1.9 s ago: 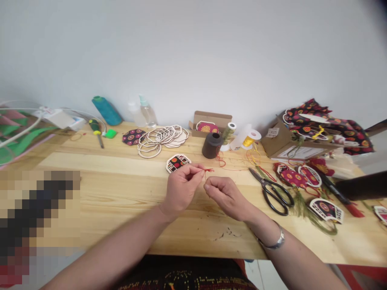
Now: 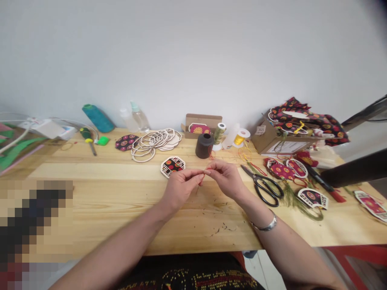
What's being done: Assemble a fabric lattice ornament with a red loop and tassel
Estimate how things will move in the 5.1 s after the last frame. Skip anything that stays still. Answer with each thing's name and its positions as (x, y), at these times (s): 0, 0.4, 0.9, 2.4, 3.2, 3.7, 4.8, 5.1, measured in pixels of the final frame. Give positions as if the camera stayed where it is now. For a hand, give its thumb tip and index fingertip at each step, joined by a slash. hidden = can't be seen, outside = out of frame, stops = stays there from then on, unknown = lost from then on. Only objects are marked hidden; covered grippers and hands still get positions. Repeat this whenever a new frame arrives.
red cord loop: (203, 172) (201, 170) (196, 164) (198, 165) (195, 165) stops
left hand: (204, 175)/(206, 174) (201, 172)/(203, 170) (194, 169)/(196, 169) (197, 170)/(198, 168) (195, 170)/(197, 168) (194, 169)/(197, 167) stops
right hand: (205, 170)/(208, 176) (202, 170)/(200, 171) (200, 179)/(196, 184) (193, 195)/(192, 201) (272, 188)/(268, 185) (276, 190)/(269, 187) (278, 192)/(270, 188) (286, 193)/(280, 187)

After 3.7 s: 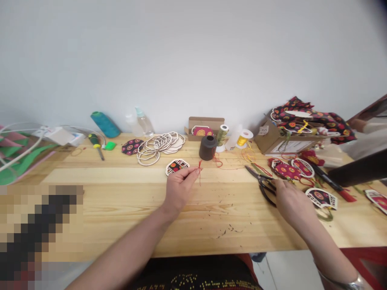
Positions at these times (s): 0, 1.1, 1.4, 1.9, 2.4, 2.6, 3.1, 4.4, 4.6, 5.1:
red cord loop: (200, 166) (199, 166) (199, 167) (199, 167) (203, 168) (201, 167) (203, 169) stops
black-handled scissors: (265, 183) (266, 183) (273, 182) (293, 190) (295, 181) (233, 179) (228, 184) (228, 184) (228, 184) (231, 181)
right hand: (283, 191)/(276, 188) (285, 192)/(277, 189) (294, 194)/(287, 187) (297, 201)/(295, 196) (292, 188)/(273, 179) (231, 186)/(221, 182) (222, 189)/(217, 191) (222, 190)/(222, 195) (220, 190)/(224, 196) (219, 184)/(227, 190)

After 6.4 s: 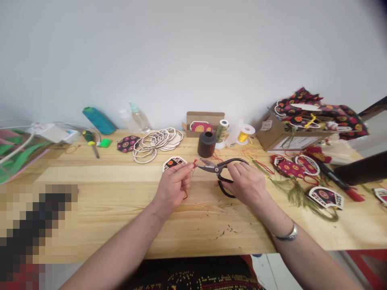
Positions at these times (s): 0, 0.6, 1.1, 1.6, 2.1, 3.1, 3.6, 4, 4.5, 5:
red cord loop: (193, 164) (195, 164) (194, 164) (194, 164) (209, 176) (212, 179) (210, 176) (211, 181) (208, 174) (197, 165)
black-handled scissors: (221, 172) (219, 173) (218, 175) (218, 176) (231, 166) (232, 165) (233, 165) (231, 165) (231, 165) (219, 173)
left hand: (197, 166)/(194, 168) (198, 167)/(197, 167) (197, 167)/(197, 165) (198, 167)/(197, 166) (210, 177)/(211, 180) (209, 182)/(213, 180) (208, 178)/(211, 180) (212, 182)/(213, 184) (209, 177)/(210, 178) (199, 167)/(199, 169)
right hand: (218, 176)/(228, 171) (216, 178)/(226, 173) (214, 181)/(225, 177) (213, 181)/(225, 181) (213, 181)/(219, 174) (216, 176)/(222, 172) (215, 174)/(221, 170) (216, 177)/(220, 171) (215, 176)/(220, 170) (217, 180)/(224, 174)

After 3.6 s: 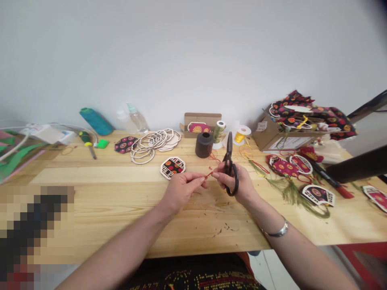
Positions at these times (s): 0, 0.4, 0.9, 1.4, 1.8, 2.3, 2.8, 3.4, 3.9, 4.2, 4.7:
red cord loop: (207, 176) (209, 180) (206, 174) (195, 164) (192, 162) stops
black-handled scissors: (229, 164) (228, 165) (228, 165) (216, 173) stops
left hand: (205, 177)/(208, 179) (210, 181)/(211, 183) (206, 176)/(207, 178) (197, 166)/(197, 168) (194, 164)/(195, 168) (192, 165)/(195, 166) stops

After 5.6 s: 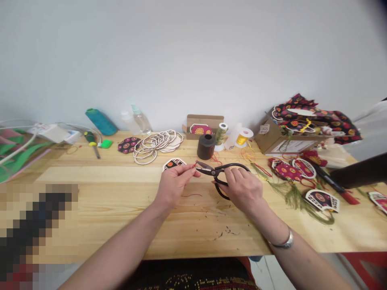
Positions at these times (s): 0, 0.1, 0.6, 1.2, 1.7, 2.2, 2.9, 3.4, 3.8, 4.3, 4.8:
red cord loop: (195, 165) (195, 165) (194, 166) (192, 165) (199, 168) (210, 169) (237, 175) (233, 181) (223, 175) (201, 161) (207, 168)
black-handled scissors: (218, 175) (218, 175) (217, 176) (226, 180) (229, 193) stops
left hand: (197, 168)/(198, 168) (197, 169)/(198, 167) (197, 169)/(198, 170) (192, 168)/(195, 165) (201, 170)/(203, 172) (201, 173)/(205, 176) (195, 210)/(202, 190) (208, 186)/(225, 176) (210, 178)/(213, 180) (206, 165)/(204, 168) (209, 172)/(210, 173)
right hand: (215, 179)/(226, 173) (215, 179)/(226, 173) (217, 178)/(227, 177) (226, 186)/(234, 183) (233, 185)/(229, 183) (223, 162)/(223, 166) (265, 161)/(266, 164) (254, 170)/(253, 172) (229, 166)/(229, 172) (210, 185)/(212, 191) (209, 166)/(211, 171)

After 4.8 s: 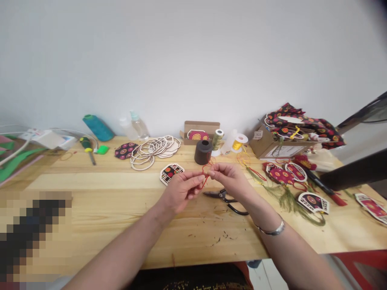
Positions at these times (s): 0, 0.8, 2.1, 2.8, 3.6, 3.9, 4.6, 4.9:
left hand: (207, 178)/(208, 178) (209, 181)/(208, 184) (206, 177)/(205, 182) (211, 182)/(213, 187) (212, 187)/(215, 190) (207, 176)/(212, 175) (206, 179)/(207, 189) (205, 178)/(205, 190)

